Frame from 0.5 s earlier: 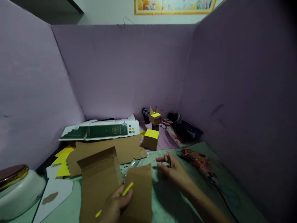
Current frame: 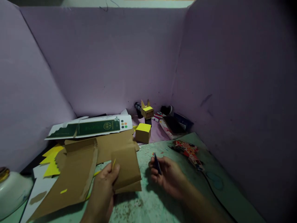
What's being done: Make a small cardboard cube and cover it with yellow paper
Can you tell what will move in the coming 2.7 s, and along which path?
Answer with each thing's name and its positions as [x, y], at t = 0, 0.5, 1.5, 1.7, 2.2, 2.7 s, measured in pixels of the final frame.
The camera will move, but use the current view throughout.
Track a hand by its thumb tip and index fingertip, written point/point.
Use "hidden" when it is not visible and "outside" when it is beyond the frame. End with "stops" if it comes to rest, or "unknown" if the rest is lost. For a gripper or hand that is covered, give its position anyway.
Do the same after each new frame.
small cardboard piece with yellow strip: [126, 169] [133, 171] [134, 166] [134, 167] [139, 179] [130, 187]
small cardboard triangle: [157, 164] [151, 165] [150, 168] [150, 169] [154, 162] [146, 179]
left hand: [123, 165]/[121, 160] [130, 165]/[129, 163] [136, 170]/[132, 157] [137, 172]/[132, 157] [138, 172]/[138, 163] [115, 159]/[114, 158]
right hand: [155, 159]/[152, 161] [151, 162]/[151, 162] [145, 169]/[150, 165] [143, 170]/[150, 163] [152, 165]/[149, 163] [146, 182]/[146, 183]

